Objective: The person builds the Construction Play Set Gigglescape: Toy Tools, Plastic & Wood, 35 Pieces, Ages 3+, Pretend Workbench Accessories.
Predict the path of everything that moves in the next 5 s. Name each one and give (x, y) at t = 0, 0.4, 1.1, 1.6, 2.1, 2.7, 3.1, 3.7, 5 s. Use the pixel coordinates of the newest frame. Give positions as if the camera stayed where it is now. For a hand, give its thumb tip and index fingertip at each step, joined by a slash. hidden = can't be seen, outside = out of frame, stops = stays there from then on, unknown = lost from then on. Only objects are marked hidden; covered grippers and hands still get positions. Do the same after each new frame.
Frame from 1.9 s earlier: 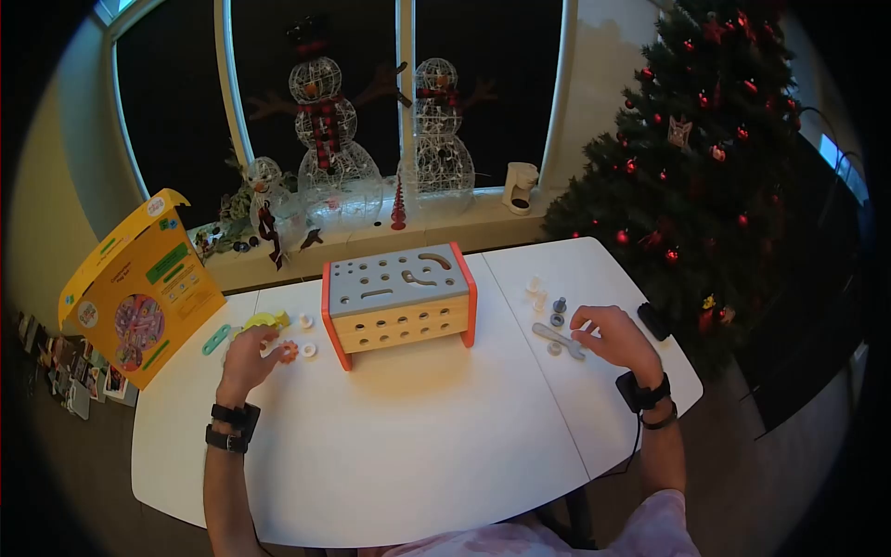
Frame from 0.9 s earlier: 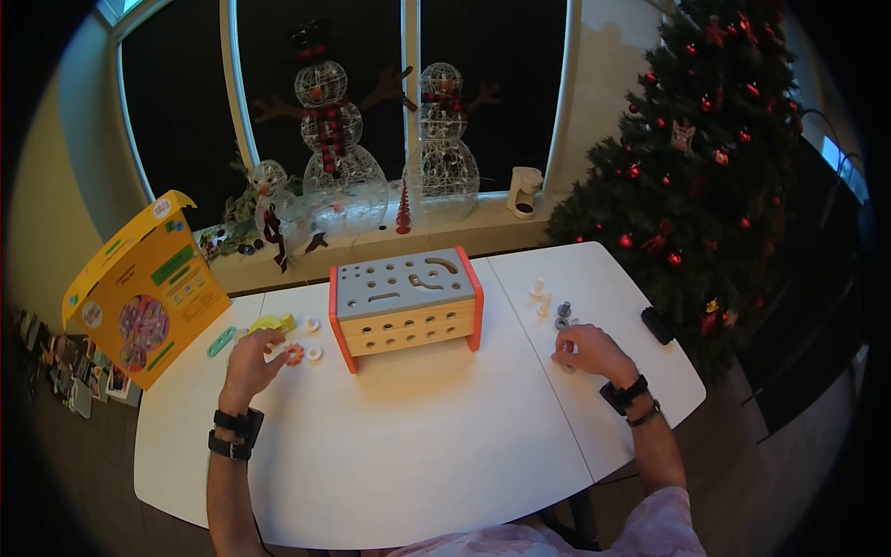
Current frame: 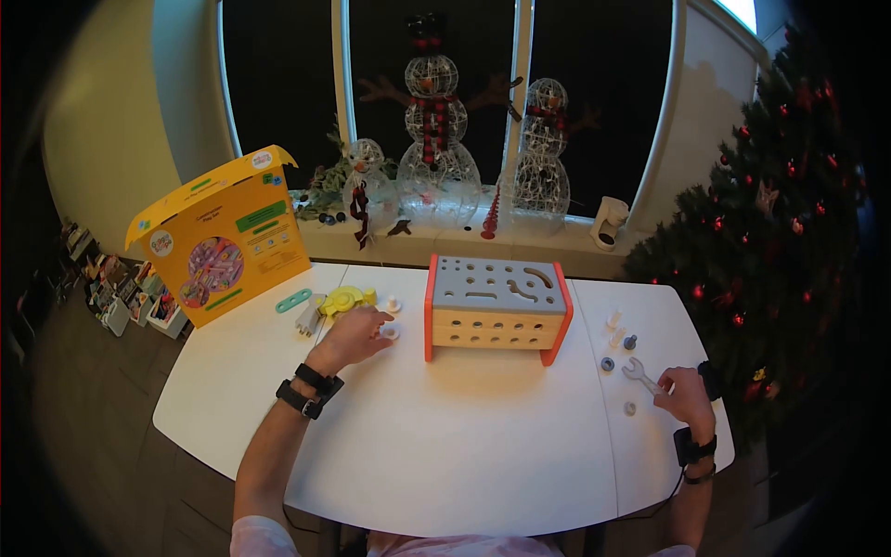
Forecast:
wooden toy workbench with orange ends: (497, 306) (497, 306) (497, 306) (501, 305) (509, 317) (521, 330) stops
gray toy wrench: (647, 382) (613, 363) (594, 321) (579, 325) (584, 300) (597, 296) (613, 286) (538, 330) (509, 371)
white toy nut: (391, 331) (385, 327) hidden hidden hidden hidden hidden (451, 320) (477, 368)
left hand: (389, 337)/(388, 323) (391, 333)/(392, 322) (432, 355)/(430, 323) (434, 333)/(431, 325) (438, 303)/(426, 319) (455, 294)/(440, 322) (391, 335)/(382, 330) (447, 312)/(450, 306) (479, 364)/(485, 336)
right hand: (656, 400)/(661, 386) (624, 379)/(628, 363) (576, 335)/(571, 332) (572, 336)/(569, 327) (585, 307)/(577, 310) (596, 304)/(590, 325) (620, 295)/(614, 304) (565, 341)/(562, 317) (533, 375)/(523, 352)

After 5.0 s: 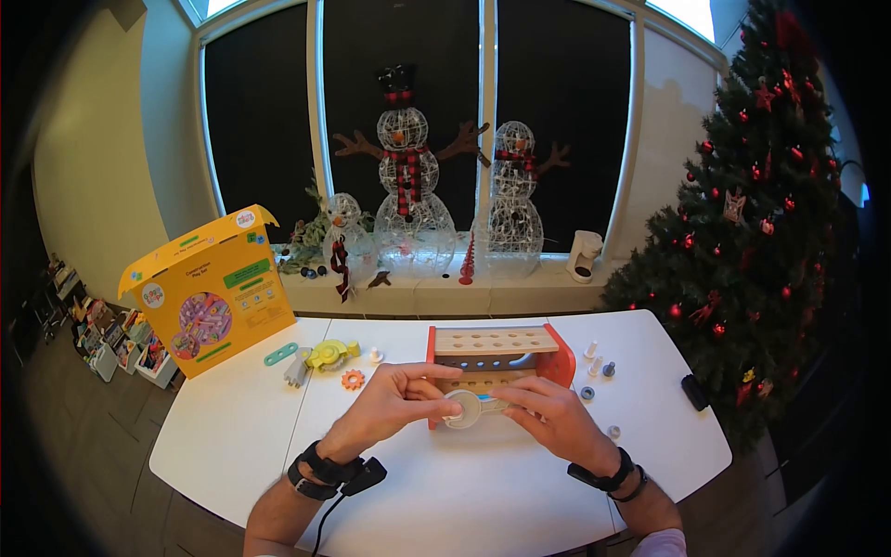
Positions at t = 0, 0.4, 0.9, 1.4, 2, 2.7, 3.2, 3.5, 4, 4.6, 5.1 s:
gray toy wrench: (486, 408) (483, 411) (459, 438) (465, 452) (448, 417) (448, 398) stops
white toy nut: (454, 408) (455, 399) (449, 403) (455, 424) (447, 390) hidden hidden hidden hidden hidden hidden
white toy bolt: (374, 355) (374, 355) (374, 355) (374, 355) (395, 365) (418, 375) stops
left hand: (456, 404)/(460, 378) (439, 394)/(447, 381) (436, 389)/(432, 383) (373, 349)/(365, 338) (386, 354)/(379, 351) (425, 379)/(423, 367) (428, 380)/(426, 365) (422, 377)/(424, 362) (419, 367)/(424, 357) (417, 370)/(420, 366) (421, 369)/(423, 367)
right hand: (509, 410)/(496, 390) (491, 425)/(483, 404) (468, 447)/(446, 450) (473, 457)/(458, 462) (451, 425)/(447, 415) (451, 404)/(444, 399) (444, 403)/(437, 399) stops

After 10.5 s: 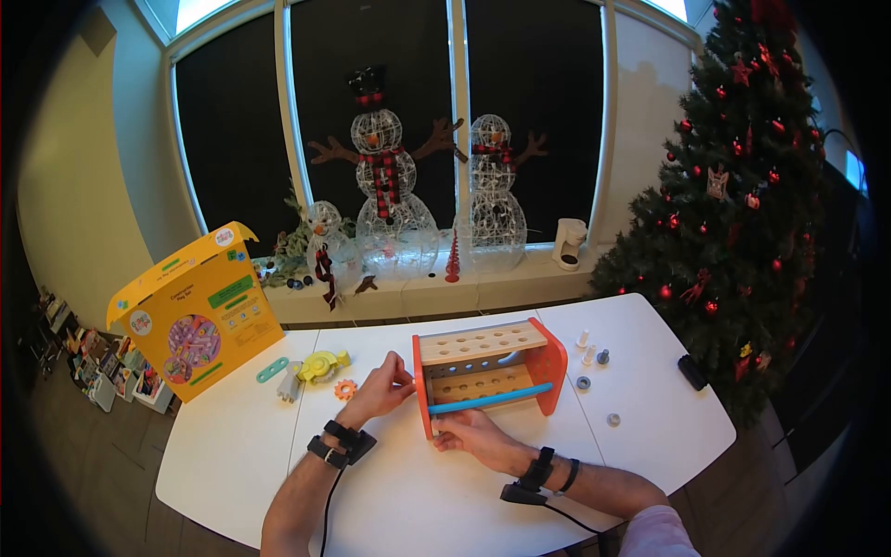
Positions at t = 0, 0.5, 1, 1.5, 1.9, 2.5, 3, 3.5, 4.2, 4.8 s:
gray toy wrench: (434, 416) (453, 448) (507, 441) (592, 362) (577, 359) (603, 335) (549, 367) (533, 372) (510, 406) (496, 422)
dark gray toy nut: (582, 383) (582, 383) (582, 383) (583, 382) (583, 382) (590, 352) (510, 412) (488, 417) (481, 398) (478, 399)
left hand: (413, 382)/(398, 367) (412, 380)/(399, 368) (407, 380)/(398, 366) (393, 371)/(385, 354) (372, 347)/(355, 328) (406, 355)/(389, 335) (498, 443)/(494, 410) (488, 427)/(482, 408) (461, 403)/(474, 383) (466, 399)/(470, 379)
right hand: (434, 420)/(430, 419) (470, 462)/(453, 449) (501, 474)/(490, 465) (592, 370)/(583, 376) (582, 379)/(586, 367) (586, 353)/(598, 343) (515, 405)/(520, 392) (497, 405)/(499, 397) (494, 424)/(515, 406) (489, 444)/(491, 454)

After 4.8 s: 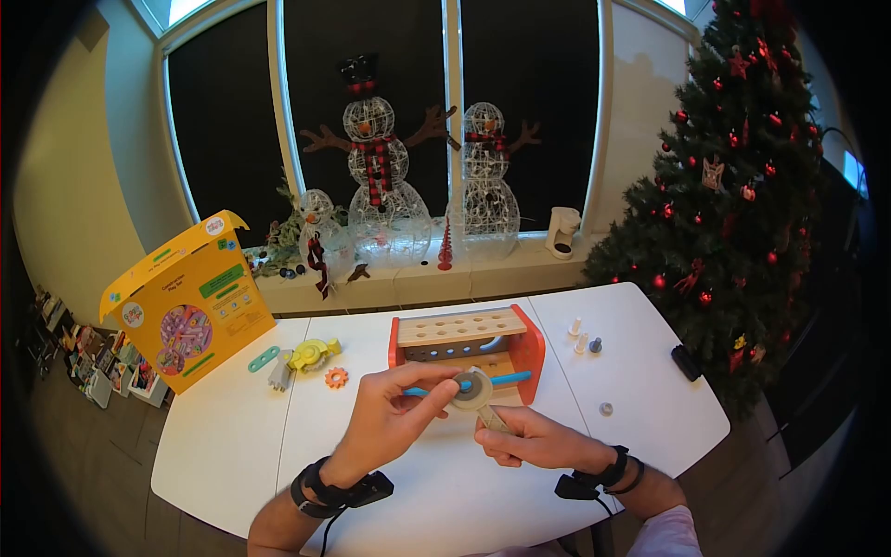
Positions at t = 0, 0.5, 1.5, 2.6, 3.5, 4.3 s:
gray toy wrench: (484, 409) (485, 413) (461, 414) (478, 405) (485, 367) (489, 354)
dark gray toy nut: (466, 386) (467, 377) (449, 376) (471, 372) hidden hidden
dark gray toy bolt: (594, 345) (594, 345) (599, 343) (595, 344) (519, 275) (479, 307)
left hand: (454, 385)/(458, 365) (472, 428)/(493, 408) (450, 406)/(474, 409) (468, 393)/(492, 397) (475, 350)/(491, 352) (478, 338)/(491, 333)
right hand: (477, 431)/(480, 443) (481, 424)/(491, 460) (588, 344)/(595, 328) (592, 343)/(600, 339) (520, 285)/(517, 269) (481, 315)/(471, 300)

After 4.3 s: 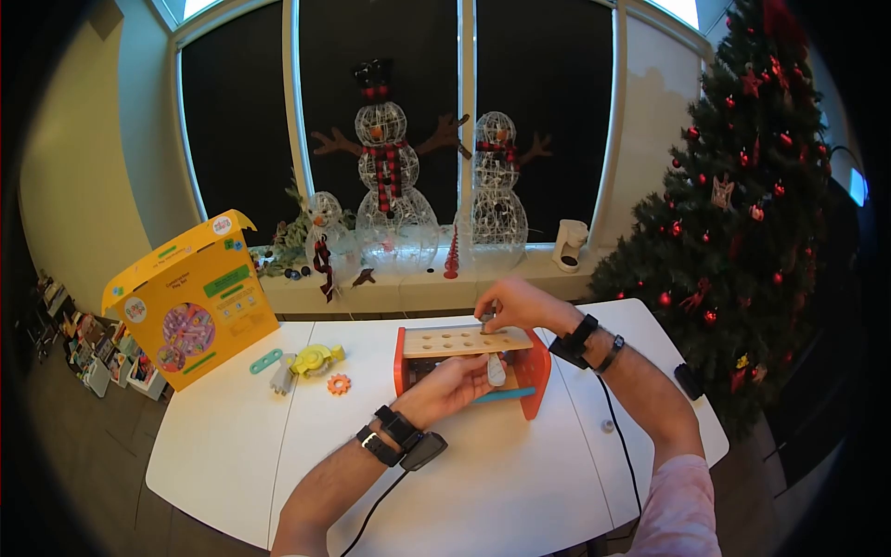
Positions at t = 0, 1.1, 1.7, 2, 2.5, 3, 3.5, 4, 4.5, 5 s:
gray toy wrench: (494, 368) (495, 367) (495, 367) (495, 367) (495, 366) (495, 366) (498, 372) (481, 437) (497, 454) (622, 357)
left hand: (484, 351)/(498, 347) (481, 350)/(492, 346) (480, 350)/(492, 347) (481, 350)/(493, 346) (481, 350)/(493, 348) (481, 352)/(492, 348) (483, 358)/(494, 354) (469, 436)/(481, 425) (474, 473)/(491, 441) (368, 406)/(372, 393)
right hand: (489, 328)/(479, 313) (471, 318)/(490, 315) (469, 318)/(490, 322) (470, 323)/(487, 320) (475, 324)/(494, 322) (471, 326)/(487, 325) (473, 323)/(497, 324) (520, 423)/(513, 419) (515, 478)/(501, 455) (621, 367)/(630, 364)

